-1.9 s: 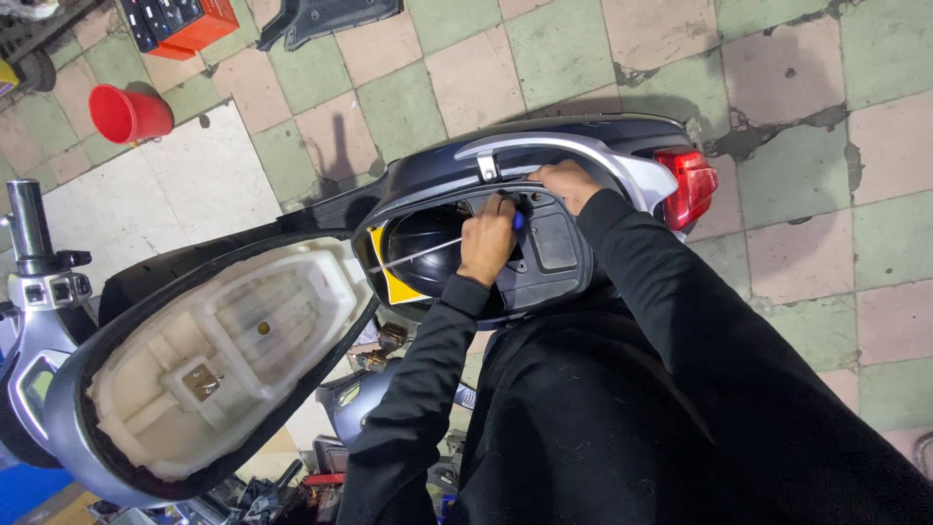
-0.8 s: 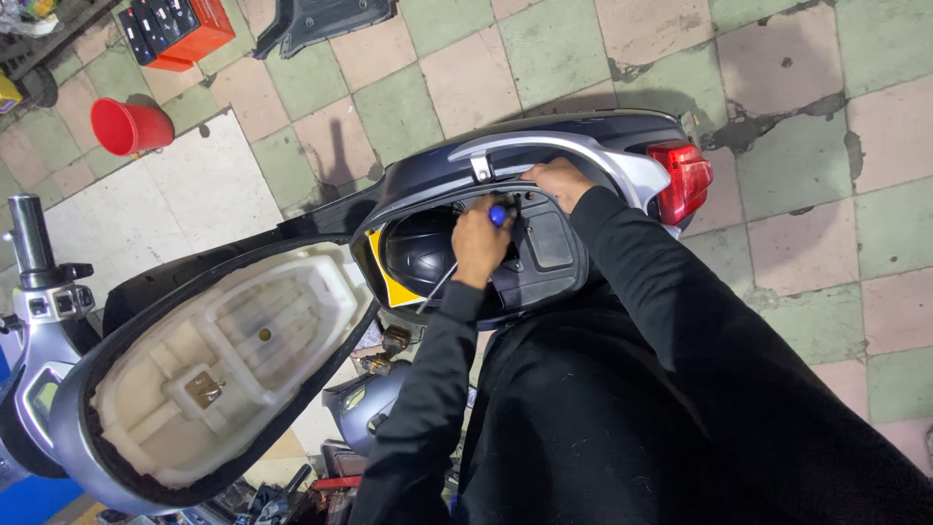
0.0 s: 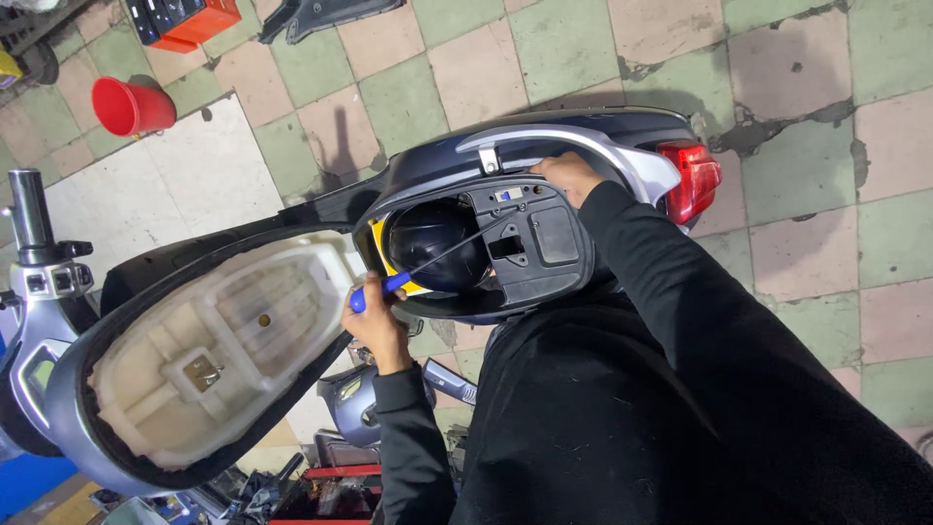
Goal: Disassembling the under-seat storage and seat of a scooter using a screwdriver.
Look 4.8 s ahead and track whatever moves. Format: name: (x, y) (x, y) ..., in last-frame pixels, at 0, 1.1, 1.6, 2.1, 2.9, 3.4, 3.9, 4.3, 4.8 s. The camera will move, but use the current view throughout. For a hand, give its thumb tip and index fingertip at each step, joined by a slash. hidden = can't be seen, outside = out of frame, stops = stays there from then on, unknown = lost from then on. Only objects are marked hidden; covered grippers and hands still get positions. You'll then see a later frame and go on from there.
blue-handled screwdriver: (415, 270) (496, 266) (506, 261) (501, 255) (489, 260) (492, 255) (490, 256) (487, 258) (485, 261)
left hand: (372, 272)/(377, 290) (490, 291)/(478, 291) (502, 292)/(495, 282) (508, 279)/(476, 253) (488, 287)/(482, 249) (479, 278)/(490, 283) (484, 281)/(467, 282) (478, 282)/(457, 289) (463, 307)/(456, 316)

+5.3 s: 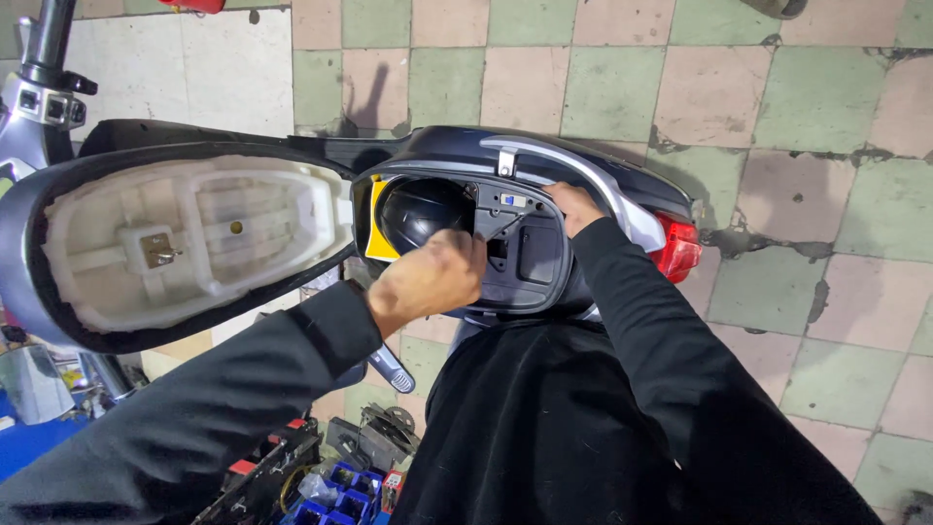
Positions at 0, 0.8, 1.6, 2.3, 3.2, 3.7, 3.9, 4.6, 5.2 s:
blue-handled screwdriver: (491, 238) (476, 220) (489, 217) (553, 229) (461, 167) (515, 163) (537, 164) (534, 154) (431, 250)
left hand: (465, 265)/(465, 260) (450, 227)/(447, 237) (466, 242)/(461, 243) (523, 252)/(511, 241) (491, 213)/(483, 211) (499, 211)/(493, 199) (504, 208)/(503, 192) (500, 205)/(502, 183) (403, 263)/(396, 256)

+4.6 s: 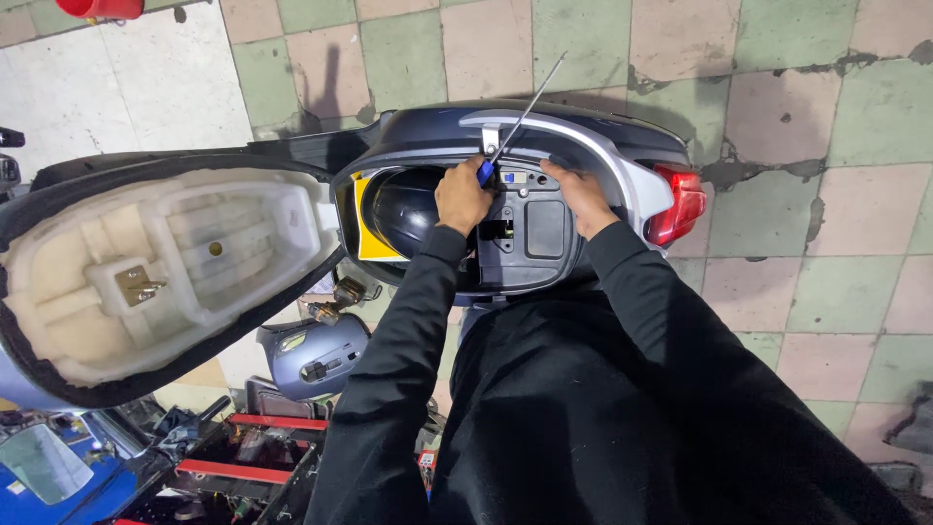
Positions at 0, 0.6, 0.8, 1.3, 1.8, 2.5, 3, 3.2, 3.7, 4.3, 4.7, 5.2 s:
blue-handled screwdriver: (515, 128) (426, 258) (420, 266) (418, 257) (419, 253) (474, 232) (462, 214) (460, 211) (473, 214) (470, 200) (462, 207) (463, 205)
left hand: (487, 190)/(485, 165) (400, 276)/(391, 271) (385, 280)/(379, 285) (381, 274)/(379, 281) (391, 263)/(383, 271) (471, 256)/(465, 256) (458, 227)/(446, 210) (458, 220)/(441, 217) (484, 234)/(475, 201) (483, 220)/(476, 203) (481, 227)/(478, 212) (469, 225)/(471, 202)
right hand: (535, 157)/(552, 172) (536, 156)/(550, 169) (536, 158)/(549, 168) (533, 157)/(547, 168) (531, 154)/(551, 169) (540, 158)/(543, 166) (558, 208)/(580, 196) (561, 211)/(587, 202) (547, 216)/(566, 185) (466, 217)/(491, 188) (468, 212)/(488, 196) (471, 227)/(469, 217)

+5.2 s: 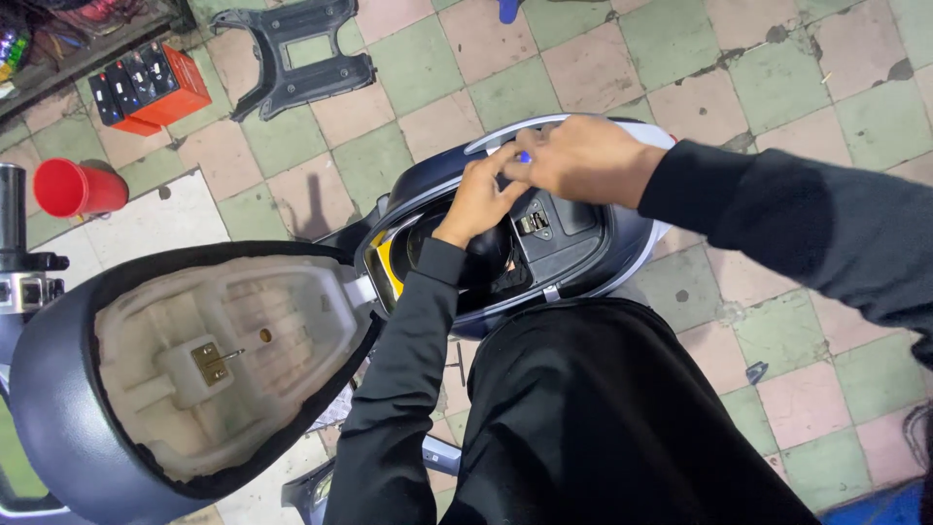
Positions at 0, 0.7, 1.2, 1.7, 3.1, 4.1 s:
blue-handled screwdriver: (522, 159) (521, 173) (523, 178) (519, 177) (531, 410) (432, 335)
left hand: (530, 181)/(529, 154) (540, 189)/(531, 168) (543, 185)/(541, 170) (537, 181)/(534, 164) (520, 422)/(516, 414) (404, 335)/(402, 333)
right hand: (539, 170)/(530, 168) (520, 184)/(554, 167) (533, 191)/(557, 171) (532, 163)/(543, 150) (565, 410)/(558, 395) (438, 338)/(435, 331)

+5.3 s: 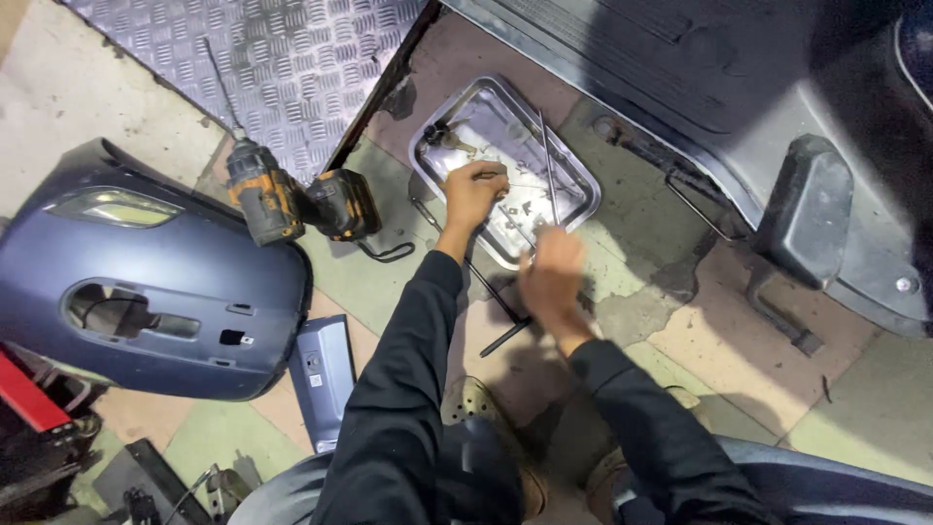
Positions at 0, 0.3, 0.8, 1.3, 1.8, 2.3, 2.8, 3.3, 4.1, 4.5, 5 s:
blue-handled screwdriver: (553, 197) (597, 216) (597, 216) hidden hidden hidden hidden hidden hidden hidden hidden
black T-handle socket wrench: (493, 293) (478, 281) (620, 406) hidden hidden hidden hidden hidden hidden hidden hidden
left hand: (510, 182)/(507, 168) (476, 175)/(478, 163) (538, 270)/(540, 261) unknown
right hand: (525, 246)/(539, 233) (494, 324)/(495, 297) (568, 436)/(575, 459) unknown

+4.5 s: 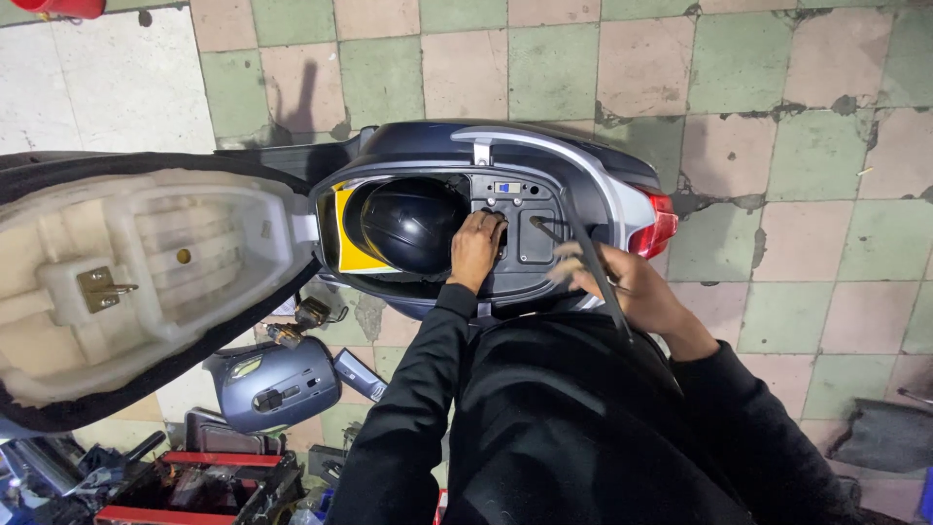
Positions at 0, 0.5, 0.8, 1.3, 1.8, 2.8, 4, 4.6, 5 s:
black T-handle socket wrench: (583, 255) (578, 236) (580, 237) (576, 240) (570, 235) (540, 224) (494, 238) (494, 247) (492, 254)
left hand: (506, 224)/(499, 221) (503, 226)/(505, 219) (502, 226)/(501, 222) (501, 227)/(496, 228) (504, 225)/(501, 222) (473, 222)/(486, 203) (487, 244)/(490, 243) (488, 242)/(493, 245) (496, 247)/(503, 251)
right hand: (571, 278)/(552, 245) (550, 240)/(548, 238) (555, 244)/(557, 247) (552, 242)/(555, 238) (553, 236)/(560, 231) (516, 223)/(517, 221) (476, 248)/(477, 221) (474, 244)/(482, 245) (492, 251)/(495, 260)

